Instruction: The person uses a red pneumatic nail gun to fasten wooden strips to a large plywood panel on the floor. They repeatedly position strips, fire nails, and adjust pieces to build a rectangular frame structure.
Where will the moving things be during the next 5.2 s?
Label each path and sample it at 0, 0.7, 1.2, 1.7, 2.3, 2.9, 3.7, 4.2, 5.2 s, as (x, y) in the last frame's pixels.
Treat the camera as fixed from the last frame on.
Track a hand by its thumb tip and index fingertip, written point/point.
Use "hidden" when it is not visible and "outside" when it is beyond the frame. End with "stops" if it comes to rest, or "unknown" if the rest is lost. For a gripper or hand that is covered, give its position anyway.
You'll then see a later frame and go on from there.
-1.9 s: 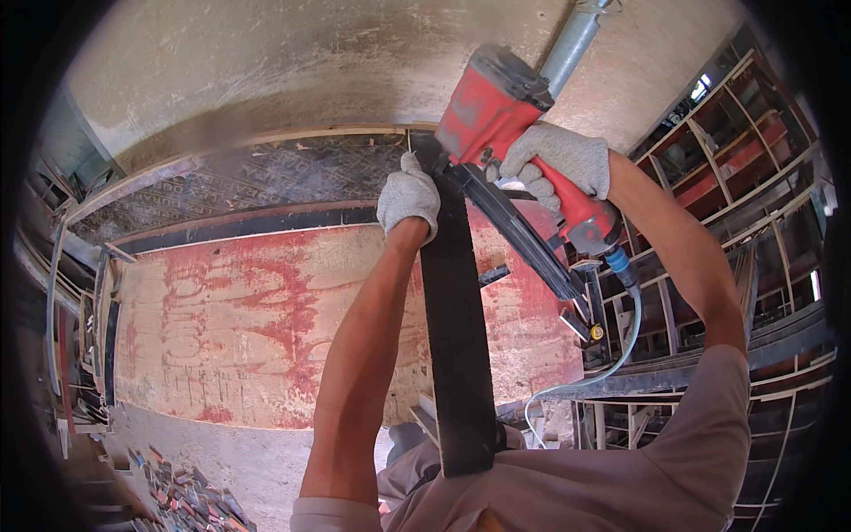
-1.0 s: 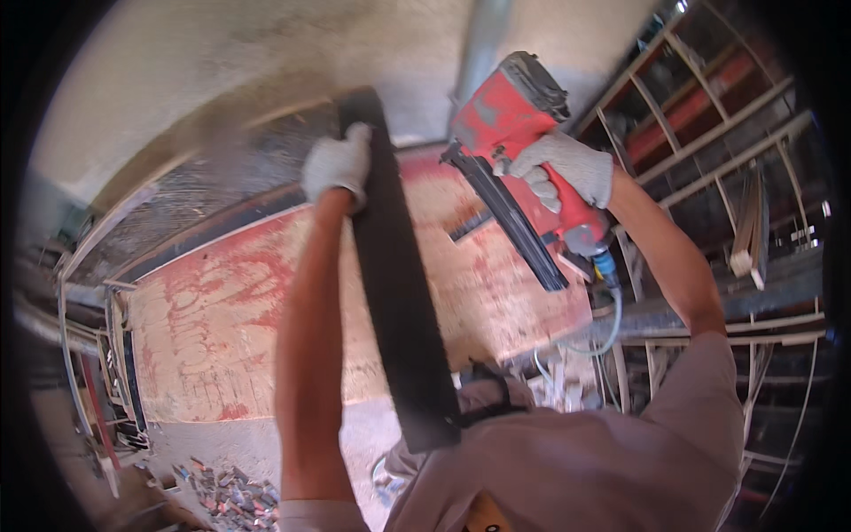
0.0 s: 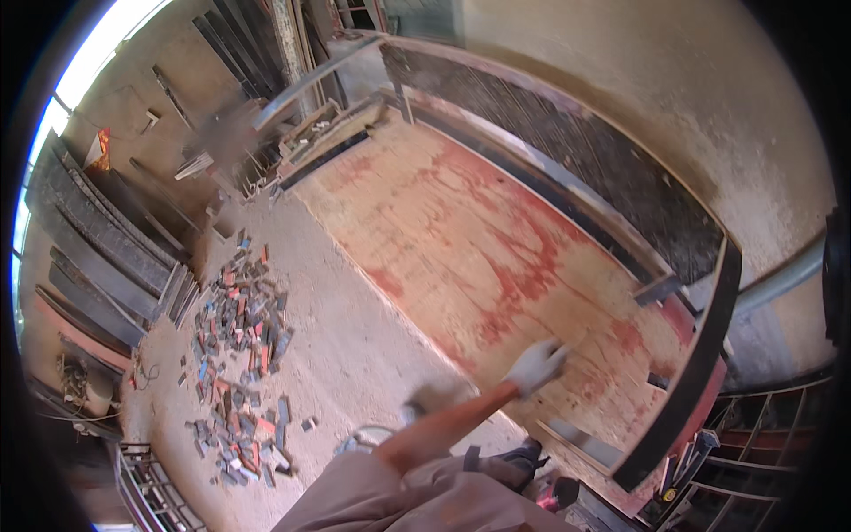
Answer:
red pneumatic nail gun: (558, 495) (377, 217) (371, 181) (338, 167) stops
short black plywood strip: (324, 158) (324, 158) (324, 158) (321, 159) (275, 161) (272, 130) (267, 129) (262, 125) (250, 118)
left hand: (568, 349)/(562, 361) (274, 287)/(279, 287) (282, 211)/(271, 201) (284, 196)/(286, 196) (244, 162)/(257, 137) (259, 131)/(273, 110) (260, 128)/(277, 111) (257, 127)/(274, 111) (256, 131)/(269, 112)
right hand: (539, 492)/(538, 493) (416, 258)/(425, 252) (392, 228)/(415, 217) (299, 223)/(308, 232) (278, 167)/(271, 170) (268, 110)/(279, 109) (267, 115)/(279, 115) stops

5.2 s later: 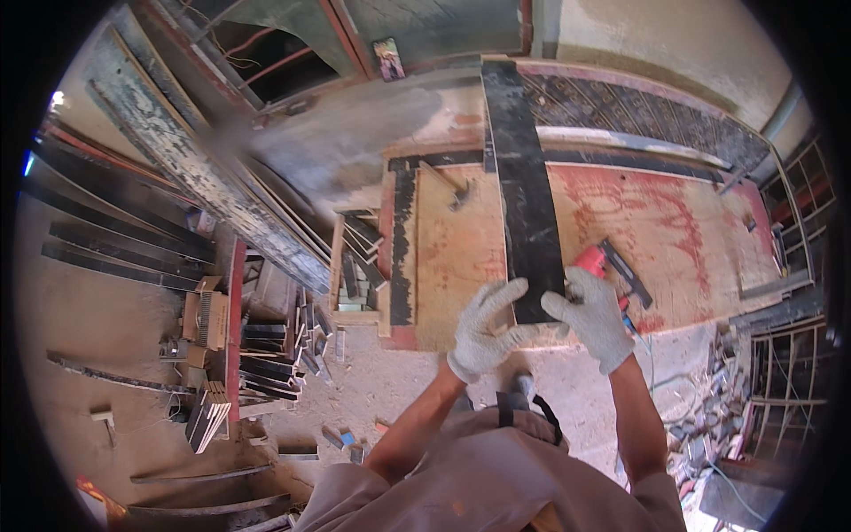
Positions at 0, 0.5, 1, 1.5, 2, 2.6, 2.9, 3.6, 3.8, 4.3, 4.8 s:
red pneumatic nail gun: (605, 271) (601, 269) (598, 274) (605, 347) (664, 360) (647, 340) (642, 338) (659, 406) (635, 399) (556, 406) (423, 340)
light blue air hose: (650, 373) (650, 373) (646, 402) (636, 447) (609, 522) (603, 518) (607, 516) (613, 445) (612, 428) (611, 393) (541, 366)
left hand: (534, 335)/(522, 287) (533, 342)/(519, 296) (537, 352)/(519, 302) (535, 334)/(524, 290) (541, 332)/(529, 290) (535, 330)/(522, 287) (537, 329)/(524, 287) (536, 346)/(504, 301) (596, 392)/(602, 366) (527, 387)/(527, 379) (373, 398)/(369, 393)
right hand: (546, 300)/(548, 281) (588, 297)/(612, 276) (591, 284)/(609, 267) (593, 357)/(597, 358) (641, 419)/(638, 403) (633, 411)/(626, 409) (629, 405)/(628, 415) (662, 418)/(664, 443) (646, 402)/(632, 398) (559, 396)/(567, 407) (443, 337)/(451, 343)

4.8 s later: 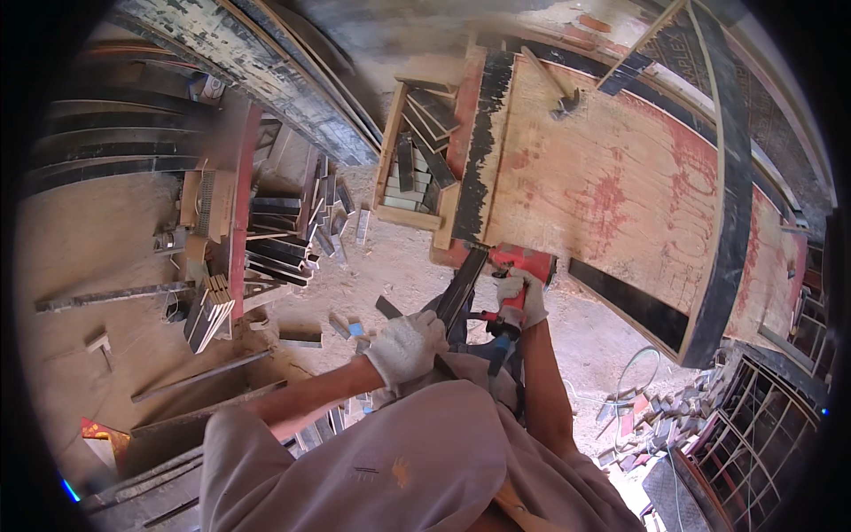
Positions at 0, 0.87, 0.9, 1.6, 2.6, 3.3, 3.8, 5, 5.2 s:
red pneumatic nail gun: (505, 279) (518, 277) (517, 277) (519, 272) (512, 266) (510, 256) (513, 251) (515, 259) (515, 261)
gray strip of nails: hidden hidden hidden hidden (410, 171) (480, 238) (494, 259) hidden hidden
light blue air hose: (636, 366) hidden hidden hidden (582, 377) stops
left hand: (439, 350)/(434, 343) (449, 175)/(438, 173) (454, 172)/(446, 170) (426, 166)/(426, 152) (415, 172)/(418, 165) (467, 231)/(466, 231) (480, 256)/(487, 253) (490, 282)/(480, 261) (488, 283)/(481, 273)
right hand: (516, 269)/(524, 280) (531, 287)/(530, 292) (531, 288)/(530, 293) (532, 286)/(531, 293) (525, 271)/(533, 266) (480, 245)/(476, 245) (492, 265)/(492, 268) (477, 294)/(482, 297) (479, 294)/(484, 302)

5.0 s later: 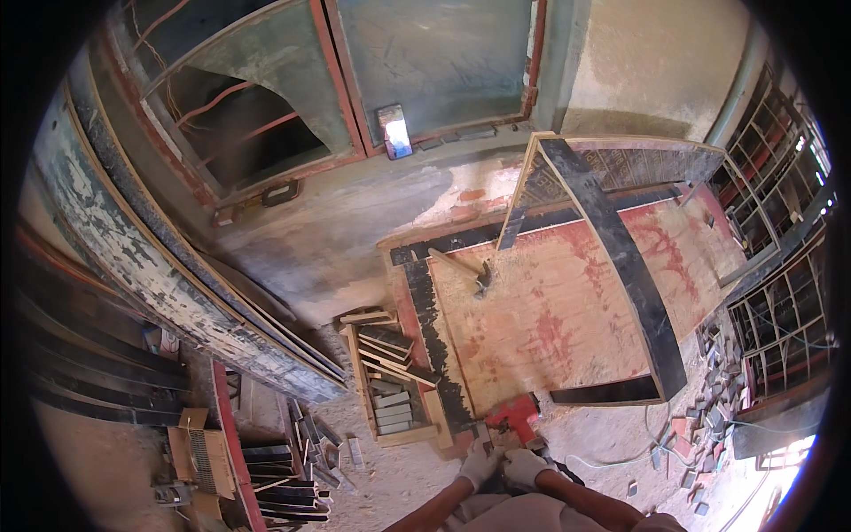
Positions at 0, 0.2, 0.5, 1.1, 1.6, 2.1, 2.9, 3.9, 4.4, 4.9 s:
red pneumatic nail gun: (509, 422) (509, 423) (505, 421) (507, 424) (544, 452) (646, 426) (767, 374) (742, 377) stops
light blue air hose: (618, 460) (618, 460) (618, 460) (618, 460) (636, 454) (683, 417) (672, 468) (696, 474) (695, 472) (697, 480)
left hand: (500, 448)/(482, 438) (498, 450)/(487, 446) (492, 454)/(485, 447) (499, 466)/(496, 462) (503, 491)/(497, 474) (618, 457)/(603, 458) (656, 406)/(631, 375) (657, 394)/(652, 371) stops
right hand: (498, 463)/(502, 462) (500, 462)/(505, 464) (491, 466)/(500, 465) (518, 420)/(518, 423) (537, 458)/(538, 465) (642, 424)/(643, 430) (778, 374)/(768, 397) (741, 413)/(737, 414) stops

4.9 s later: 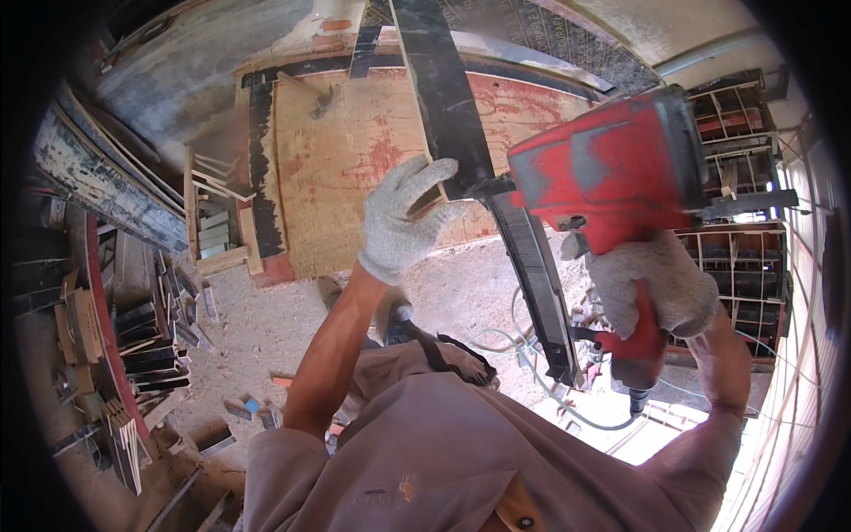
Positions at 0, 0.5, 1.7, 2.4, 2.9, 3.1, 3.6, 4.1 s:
red pneumatic nail gun: (602, 199) (606, 204) (602, 161) (592, 162) (556, 84) (580, 100) outside outside
short black plywood strip: (425, 199) (426, 199) (417, 203) (423, 191) (400, 210) stops
light blue air hose: (548, 386) (553, 386) (496, 307) (539, 287) (582, 261) (576, 226) (581, 109) (563, 28)
left hand: (456, 210)/(448, 170) (462, 213)/(450, 171) (465, 220)/(440, 182) (458, 223)/(430, 182) (391, 154)/(389, 137) (414, 20)/(403, 36) outside/(390, 4) outside/(384, 1)
right hand: (606, 264)/(590, 262) (630, 257)/(603, 256) (606, 200)/(588, 155) (619, 198)/(596, 160) (583, 128)/(572, 116) (588, 124)/(580, 121) (572, 35)/(562, 41) outside

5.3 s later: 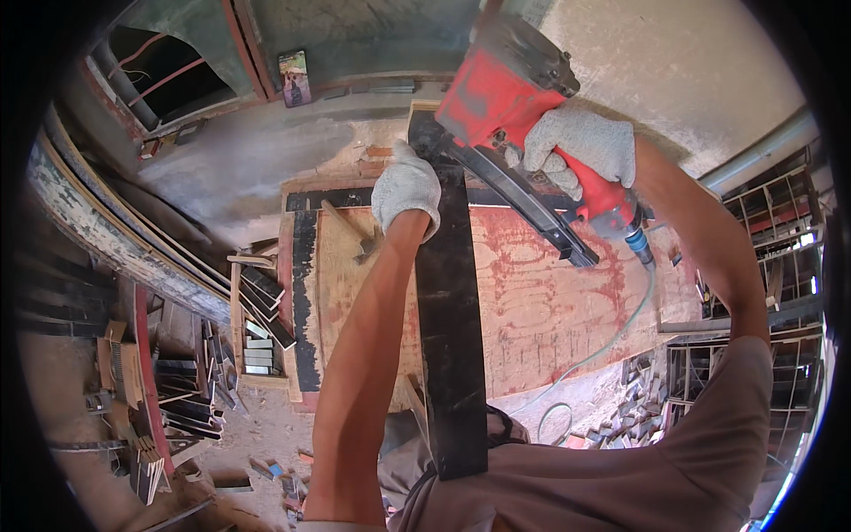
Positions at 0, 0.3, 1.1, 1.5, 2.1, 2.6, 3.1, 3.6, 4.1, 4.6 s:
red pneumatic nail gun: (519, 126) (525, 124) (561, 412) (535, 344) stops
claw hammer with wooden handle: (351, 230) (351, 230) hidden hidden (352, 234) (278, 210) (543, 147) (482, 136) (528, 111) (506, 130)
light blue air hose: (605, 348) (612, 348) (552, 443) (544, 453) (557, 440) stops
left hand: (406, 146)/(402, 166) (404, 148)/(397, 156) (432, 140)/(408, 143) (344, 242)/(325, 240) (370, 258)/(364, 237) (233, 184)/(247, 180) (428, 168)/(425, 170) (446, 172)/(446, 170) (448, 176)/(448, 167) (455, 177)/(457, 173)
right hand: (534, 157)/(537, 166) (539, 156)/(549, 167) (550, 418)/(554, 420) (524, 353)/(540, 347) (550, 405)/(554, 397) (416, 318)/(442, 236) (532, 169)/(536, 173) (481, 156)/(503, 142) (502, 127)/(517, 124) (505, 146)/(517, 136)

